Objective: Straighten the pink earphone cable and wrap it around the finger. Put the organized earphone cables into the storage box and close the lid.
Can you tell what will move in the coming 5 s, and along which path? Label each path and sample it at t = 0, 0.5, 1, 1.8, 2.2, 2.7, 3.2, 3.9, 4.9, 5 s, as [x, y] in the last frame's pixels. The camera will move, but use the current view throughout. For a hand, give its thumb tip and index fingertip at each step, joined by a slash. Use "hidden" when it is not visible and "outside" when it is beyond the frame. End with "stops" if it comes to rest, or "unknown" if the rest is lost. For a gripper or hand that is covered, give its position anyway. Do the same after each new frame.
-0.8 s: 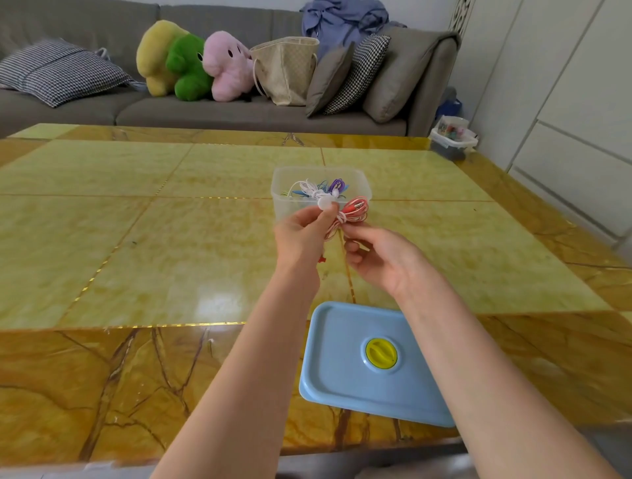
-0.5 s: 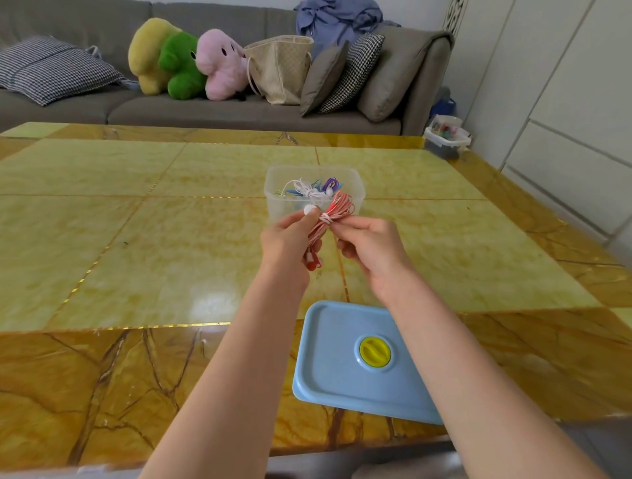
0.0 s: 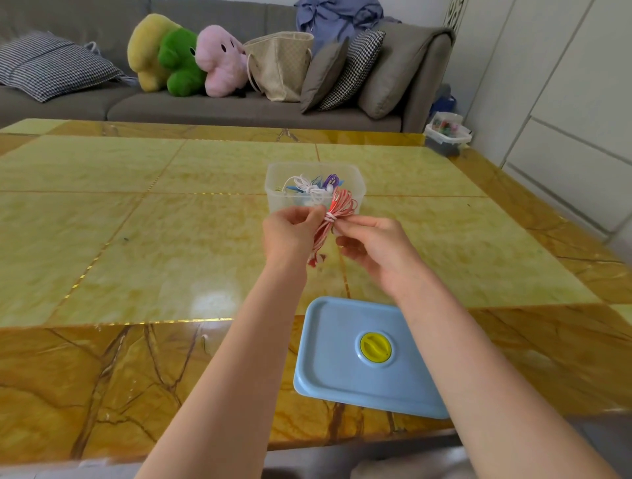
pink earphone cable bundle: [330, 218] [331, 234] [328, 237] [337, 226] [341, 128] [327, 185] [327, 185] hidden hidden hidden
blue lid with yellow valve: [374, 353] [374, 353] [374, 353] [374, 353] [374, 353] [374, 353] [374, 353] [322, 167] [315, 178] [315, 179]
left hand: [320, 208]/[323, 215] [337, 224]/[334, 231] [328, 223]/[334, 240] [332, 221]/[337, 219] [286, 178]/[302, 163] [286, 186]/[305, 179] [331, 304]/[337, 296] [268, 177]/[265, 174] [267, 190]/[268, 179] [268, 190]/[270, 179]
right hand: [329, 225]/[331, 221] [334, 238]/[328, 239] [334, 235]/[339, 225] [345, 216]/[346, 211] [347, 130]/[354, 124] [360, 164]/[357, 163] [369, 308]/[365, 301] [372, 163]/[368, 159] [364, 169]/[356, 160] [363, 170]/[356, 162]

